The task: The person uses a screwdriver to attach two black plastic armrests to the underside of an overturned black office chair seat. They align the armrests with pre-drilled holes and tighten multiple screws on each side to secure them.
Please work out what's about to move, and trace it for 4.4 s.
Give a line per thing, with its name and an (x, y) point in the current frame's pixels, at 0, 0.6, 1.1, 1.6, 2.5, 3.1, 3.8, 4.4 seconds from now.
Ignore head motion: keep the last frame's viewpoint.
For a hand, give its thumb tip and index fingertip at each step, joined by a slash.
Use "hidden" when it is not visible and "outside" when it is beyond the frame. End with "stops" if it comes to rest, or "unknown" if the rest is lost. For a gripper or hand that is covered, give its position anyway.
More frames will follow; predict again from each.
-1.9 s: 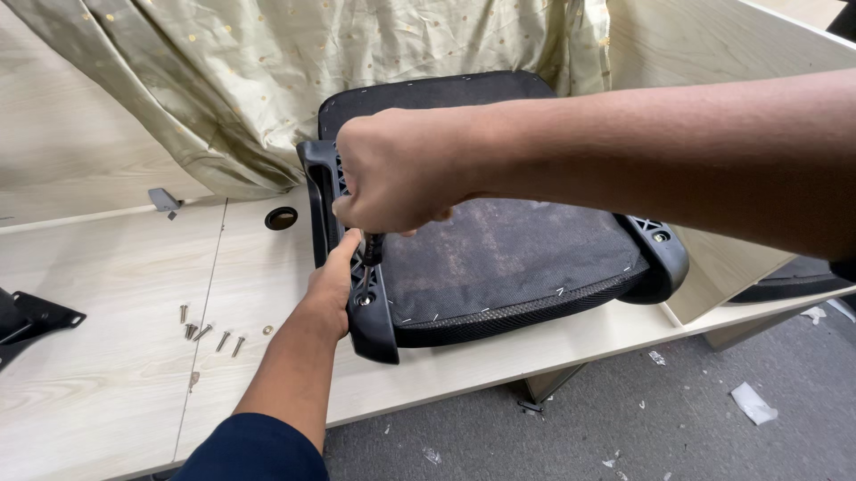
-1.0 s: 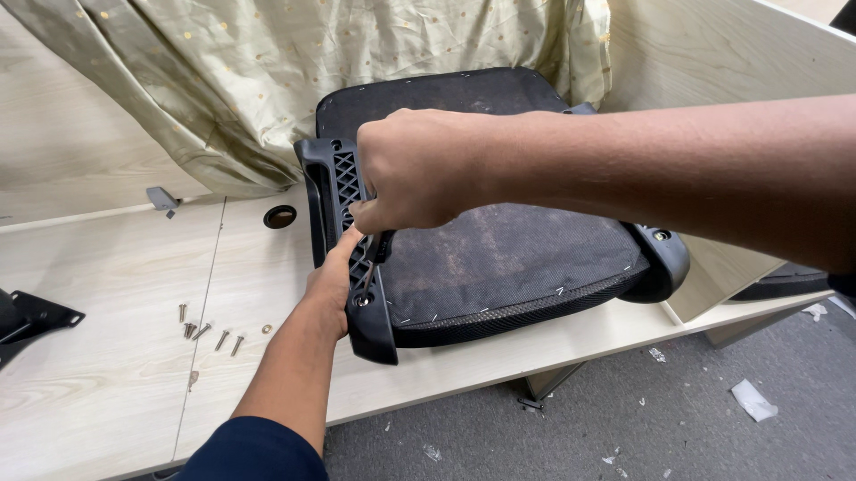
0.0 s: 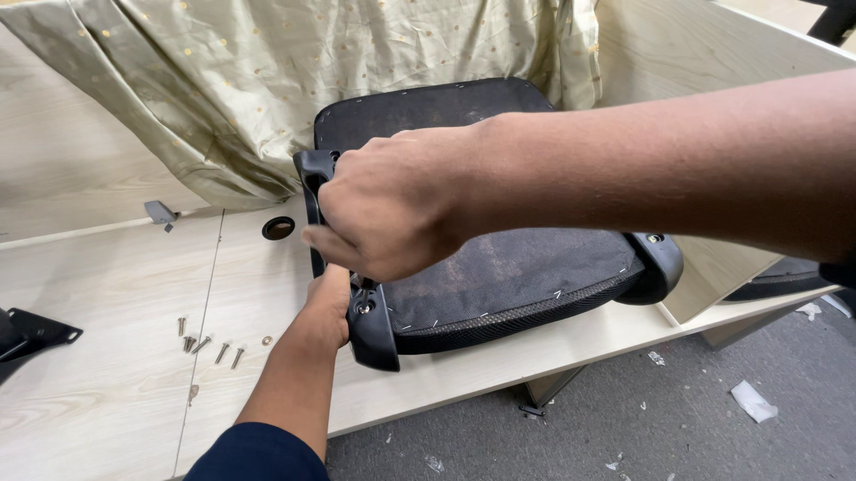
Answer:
black-handled screwdriver: (362, 278) (378, 277) (376, 265) (366, 236) (355, 283) (360, 270) (368, 275) (365, 268)
black plastic armrest: (358, 289) (343, 238) (342, 240) (345, 236) (334, 274) (338, 252) (339, 250) (358, 277)
silver screw: (365, 307) (361, 312) (359, 316) (364, 314) (367, 318) (362, 318) (380, 319) (376, 310)
left hand: (346, 235)/(366, 273) (353, 232)/(363, 268) (353, 242)/(366, 271) (356, 240)/(355, 278) (345, 276)/(360, 298) (373, 260)/(369, 295) (369, 233)/(380, 267) (365, 231)/(378, 265)
right hand: (322, 237)/(416, 256) (365, 249)/(429, 261) (363, 247)/(397, 239) (365, 251)/(338, 202) (305, 247)/(335, 194) (316, 219)/(372, 211) (324, 228)/(378, 213) (306, 228)/(373, 210)

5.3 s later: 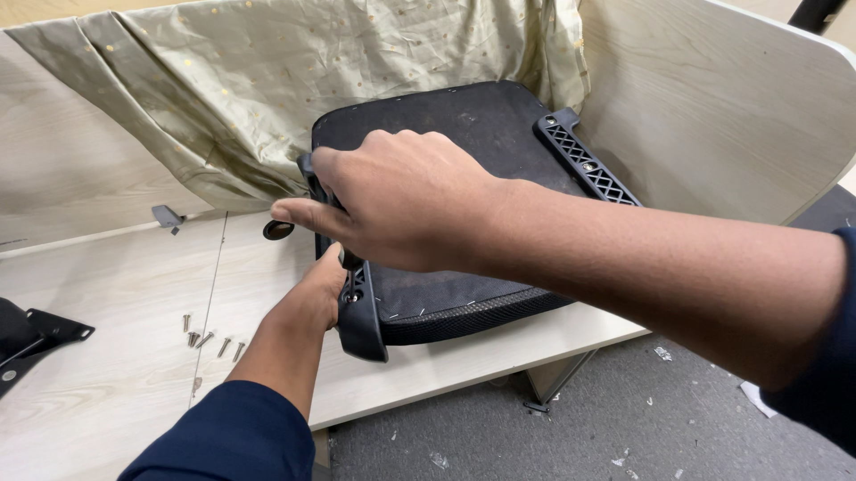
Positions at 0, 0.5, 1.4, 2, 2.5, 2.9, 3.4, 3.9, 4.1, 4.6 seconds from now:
black-handled screwdriver: (350, 258) (344, 251) (342, 245) (320, 257) (331, 251) (334, 250) (329, 253) (329, 255) (344, 246) (339, 246)
black plastic armrest: (353, 278) (326, 236) (337, 236) (330, 233) (337, 232) (337, 230) (334, 231) (336, 229) stops
silver screw: (354, 297) (345, 303) (334, 306) (327, 305) (331, 308) (329, 307) (332, 303) (333, 305) (338, 303) (333, 309)
left hand: (356, 220)/(377, 253) (355, 220)/(384, 250) (351, 219)/(358, 261) (345, 219)/(362, 256) (351, 220)/(354, 263) (354, 223)/(348, 262) (348, 221)/(355, 262) (349, 220)/(344, 258) stops
right hand: (308, 214)/(371, 203) (300, 199)/(340, 187) (296, 180)/(332, 167) (264, 207)/(298, 169) (295, 192)/(336, 170) (295, 189)/(324, 165) (291, 201)/(320, 178) (294, 188)/(325, 165) (308, 183)/(354, 184) (294, 184)/(333, 158)

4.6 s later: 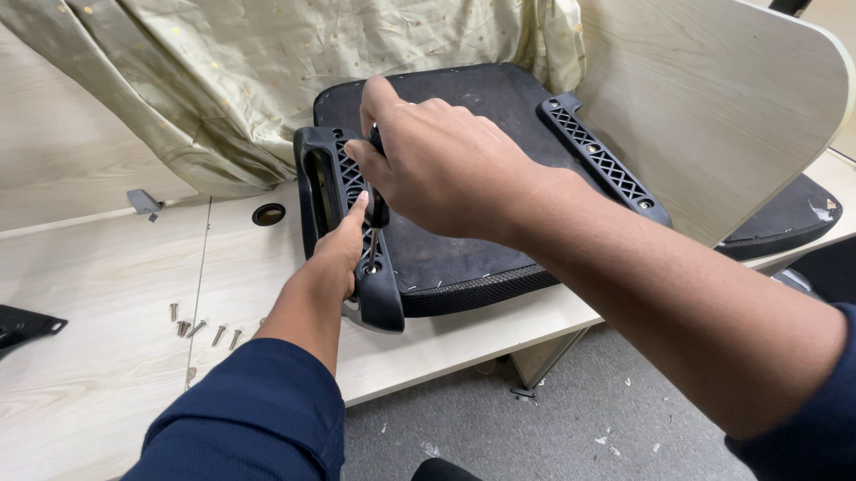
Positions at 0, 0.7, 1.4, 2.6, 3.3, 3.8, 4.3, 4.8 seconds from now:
black-handled screwdriver: (379, 206) (380, 204) (370, 202) (369, 194) (374, 168) (371, 178) stops
left hand: (364, 193)/(348, 238) (366, 194)/(352, 238) (367, 196)/(356, 242) (364, 190)/(354, 234) (368, 193)/(368, 225) (375, 194)/(381, 224) (372, 185)/(383, 210) (369, 189)/(385, 208)
right hand: (340, 139)/(373, 117) (350, 144)/(412, 155) (340, 150)/(362, 128) (326, 133)/(364, 106) (346, 106)/(358, 59) (337, 121)/(333, 62) (346, 131)/(338, 86) (339, 130)/(344, 86)

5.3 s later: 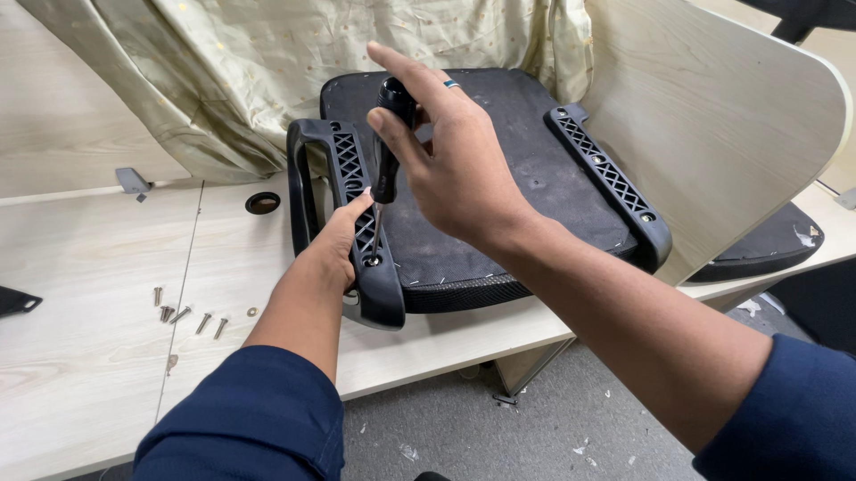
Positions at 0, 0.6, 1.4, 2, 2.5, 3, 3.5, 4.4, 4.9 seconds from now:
black-handled screwdriver: (387, 171) (382, 177) (371, 183) (364, 180) (358, 183) (371, 179) (370, 183) (379, 181) (388, 177)
right hand: (372, 117)/(373, 47) (358, 115)/(368, 73) (333, 134)/(341, 89) (347, 131)/(333, 71) (332, 127)/(315, 85) (337, 122)/(339, 89) (340, 125)/(332, 90) (367, 138)/(359, 70) (380, 134)/(384, 52)

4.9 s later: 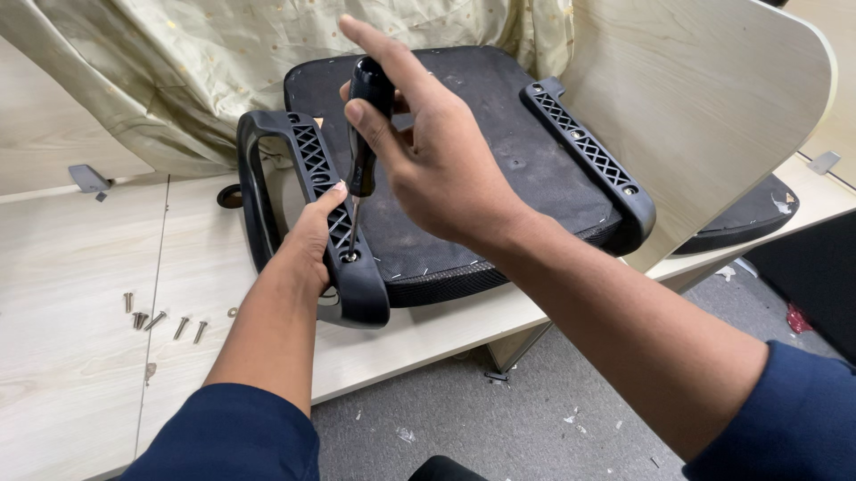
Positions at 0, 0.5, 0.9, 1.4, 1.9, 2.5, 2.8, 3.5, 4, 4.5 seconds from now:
black-handled screwdriver: (361, 160) (366, 153) (375, 154) (369, 154) (372, 156) (367, 161) (361, 164) (362, 159) (369, 141) (360, 154)
silver screw: (350, 257) (357, 256) (358, 249) (360, 249) (361, 254) (356, 256) (355, 256) (358, 253) (358, 240) (358, 247)
left hand: (345, 184)/(353, 200) (356, 187)/(355, 204) (341, 178)/(353, 192) (339, 182)/(352, 193) (343, 184)/(355, 194) (344, 186)/(357, 196) (340, 186)/(355, 191) (343, 187)/(357, 192) (344, 176)/(349, 186) (343, 172)/(365, 182)
right hand: (349, 114)/(345, 22) (345, 92)/outside (356, 110)/(359, 29) (350, 110)/(351, 16) (370, 95)/(351, 9) (354, 101)/(354, 44) (347, 111)/(344, 54) (356, 90)/(335, 28) (357, 80)/(352, 4) (317, 104)/(329, 37)

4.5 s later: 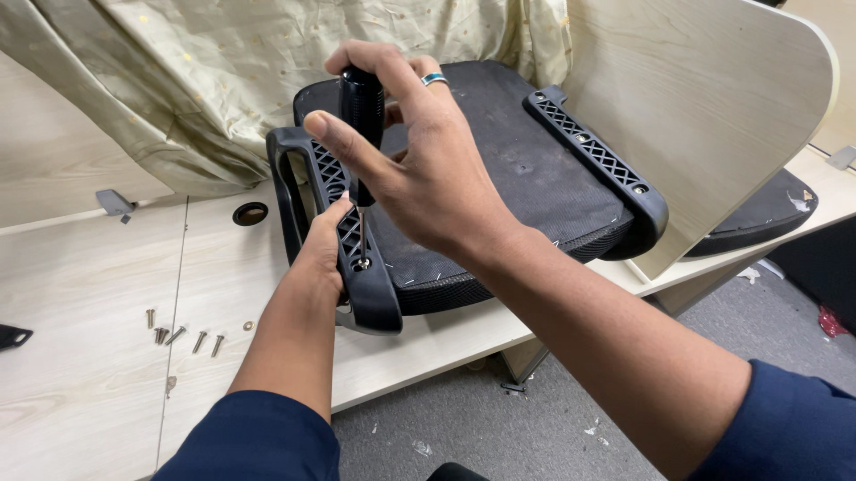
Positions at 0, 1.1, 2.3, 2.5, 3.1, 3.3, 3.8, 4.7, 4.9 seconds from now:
left hand: (350, 189)/(372, 197) (350, 191)/(371, 200) (352, 194)/(373, 202) (349, 199)/(371, 207) (350, 195)/(371, 205) (351, 195)/(368, 207) (349, 197)/(363, 210) (349, 199)/(370, 211) (354, 197)/(372, 215)
right hand: (320, 128)/(329, 65) (339, 108)/(315, 49) (339, 126)/(323, 76) (337, 139)/(324, 76) (342, 116)/(317, 68) (350, 119)/(341, 88) (357, 101)/(328, 57) (340, 128)/(332, 86) (342, 111)/(319, 60)

